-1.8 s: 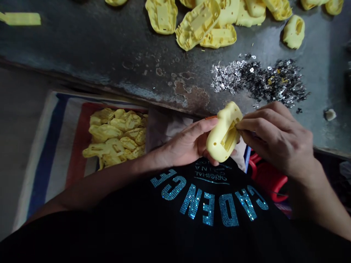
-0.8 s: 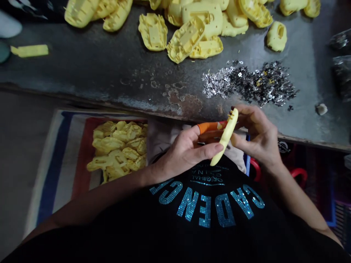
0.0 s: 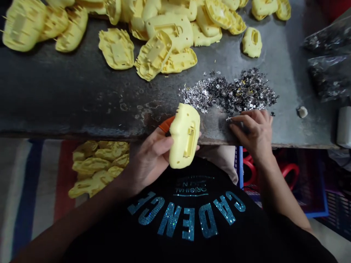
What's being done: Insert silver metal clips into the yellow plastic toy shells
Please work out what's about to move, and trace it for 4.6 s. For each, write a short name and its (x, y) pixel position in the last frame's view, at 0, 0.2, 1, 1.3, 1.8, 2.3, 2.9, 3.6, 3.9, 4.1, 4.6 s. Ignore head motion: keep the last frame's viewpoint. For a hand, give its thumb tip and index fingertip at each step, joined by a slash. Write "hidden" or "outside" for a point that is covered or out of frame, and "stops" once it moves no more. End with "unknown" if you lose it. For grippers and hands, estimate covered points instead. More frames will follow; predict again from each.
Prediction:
yellow plastic toy shell: (184, 136) (174, 135) (176, 140) (178, 142) (188, 150) (192, 159) (194, 165) (192, 163) (188, 167) (187, 168) (185, 172)
small silver metal clip: hidden hidden hidden hidden hidden (228, 146) (200, 153) (195, 150) (189, 153) hidden hidden
left hand: (174, 136)/(185, 119) (163, 130)/(179, 121) (164, 137)/(180, 127) (165, 139)/(182, 129) (177, 145)/(197, 136) (180, 151)/(208, 144) (182, 160)/(204, 142) (173, 161)/(199, 135) (163, 162)/(201, 139) (162, 163)/(201, 139) (161, 166)/(202, 146)
right hand: (232, 122)/(232, 121) (232, 117)/(231, 115) (219, 111)/(217, 113) (229, 136)/(223, 136) (229, 141)/(228, 142) (224, 145)/(228, 146) (199, 151)/(204, 155) (200, 151)/(195, 151) (203, 155)/(186, 155) (202, 158)/(176, 159) (206, 158)/(182, 165)

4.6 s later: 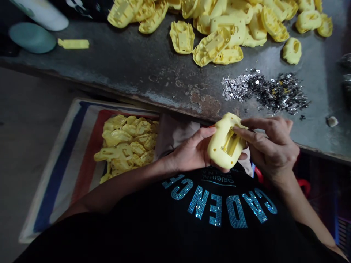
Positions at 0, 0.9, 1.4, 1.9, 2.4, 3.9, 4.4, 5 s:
yellow plastic toy shell: (226, 141) (226, 144) (229, 143) (229, 144) (231, 145) (204, 130) hidden hidden
yellow plastic toy shell: (211, 47) (211, 47) (211, 47) (211, 47) (211, 47) (211, 47) (211, 47) (204, 149)
left hand: (216, 126)/(239, 126) (217, 129)/(237, 130) (224, 134)/(237, 125) (226, 131)/(242, 127) (228, 131)/(241, 126) unknown
right hand: (246, 134)/(232, 129) (243, 137)/(232, 135) (239, 136)/(241, 135) (239, 136)/(244, 138) (240, 136)/(240, 136) (209, 124)/(208, 101) (217, 57)/(210, 44) (218, 142)/(214, 139)

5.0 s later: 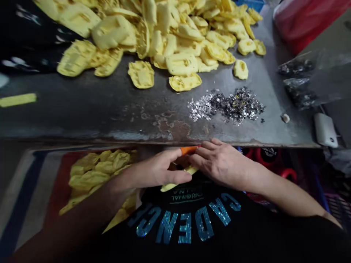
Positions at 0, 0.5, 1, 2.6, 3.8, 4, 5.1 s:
yellow plastic toy shell: (180, 178) (194, 151) (195, 153) (202, 162) (202, 164) (205, 166) (178, 140)
small silver metal clip: hidden hidden (233, 126) (217, 144) hidden hidden hidden
left hand: (191, 175)/(199, 152) (191, 130)/(209, 139) (189, 132)/(211, 144) (199, 136)/(218, 140) (198, 141)/(214, 139) (204, 155)/(212, 140) (178, 163)/(177, 129)
right hand: (192, 166)/(190, 163) (235, 123)/(236, 124) (236, 130)/(235, 129) (222, 147)/(213, 146) (220, 151)/(216, 145) (214, 159)/(213, 145) (213, 134)/(211, 133)

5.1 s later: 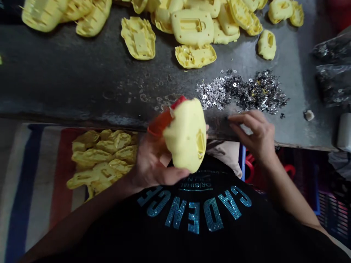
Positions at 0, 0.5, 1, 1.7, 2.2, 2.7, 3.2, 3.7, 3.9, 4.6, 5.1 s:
yellow plastic toy shell: (186, 135) (190, 140) (193, 138) (205, 148) (205, 154) (209, 153) (214, 153) (164, 130) (165, 133) (183, 137) (191, 145)
left hand: (185, 165)/(184, 121) (182, 143)/(194, 109) (184, 134)/(204, 117) (198, 137)/(219, 134) (200, 142)/(222, 142) (206, 151)/(215, 138) (209, 163)/(215, 154) (148, 132)/(165, 113) (147, 135)/(166, 117) (174, 139)/(183, 123) (178, 139)/(198, 130)
right hand: (224, 127)/(222, 126) (237, 116)/(239, 120) (236, 121)/(236, 123) (222, 148)/(220, 145) (219, 150)/(212, 151) (219, 151)/(217, 129) (217, 150)/(221, 124) (203, 102)/(203, 106) (202, 110)/(202, 113) (217, 137)/(215, 138) (217, 140)/(218, 139)

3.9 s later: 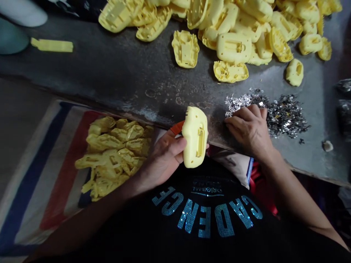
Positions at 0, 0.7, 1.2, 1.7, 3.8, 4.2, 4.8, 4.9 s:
yellow plastic toy shell: (195, 137) (209, 143) (217, 153) (226, 169) (96, 165) hidden hidden hidden
yellow plastic toy shell: (231, 72) (231, 72) (231, 72) (231, 72) (231, 72) (226, 65) (235, 183) (226, 171)
small silver metal clip: hidden (231, 148) (241, 149) (238, 155) hidden hidden hidden hidden
left hand: (186, 137)/(197, 122) (206, 145)/(210, 130) (213, 146)/(223, 140) (225, 158)/(239, 155) unknown
right hand: (226, 121)/(225, 123) (235, 148)/(233, 149) (242, 153)/(242, 153) (240, 159)/(240, 158) (238, 80)/(235, 78) (241, 81)/(237, 78) (252, 167)/(249, 162) (270, 143)/(267, 142)

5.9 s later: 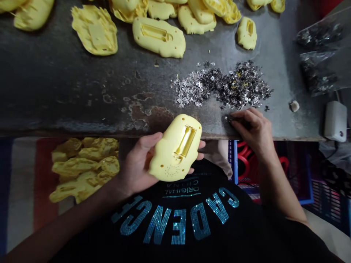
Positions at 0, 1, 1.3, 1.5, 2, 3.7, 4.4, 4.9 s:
yellow plastic toy shell: (175, 148) (185, 162) (186, 161) (186, 162) (187, 166) (115, 159) (170, 163) (174, 168)
small silver metal clip: hidden hidden hidden hidden hidden hidden (179, 150) (185, 160)
left hand: (165, 130)/(195, 133) (175, 142)/(207, 135) (174, 140)/(205, 136) (176, 142)/(202, 135) (170, 159)/(193, 130) (96, 182)/(125, 120) (155, 148)/(188, 139) (162, 156)/(195, 140)
right hand: (233, 121)/(231, 120) (207, 142)/(197, 144) (211, 140)/(200, 142) (208, 141)/(195, 140) (200, 151)/(199, 138) (186, 154)/(184, 150) (180, 152)/(184, 154) (187, 159)/(188, 156)

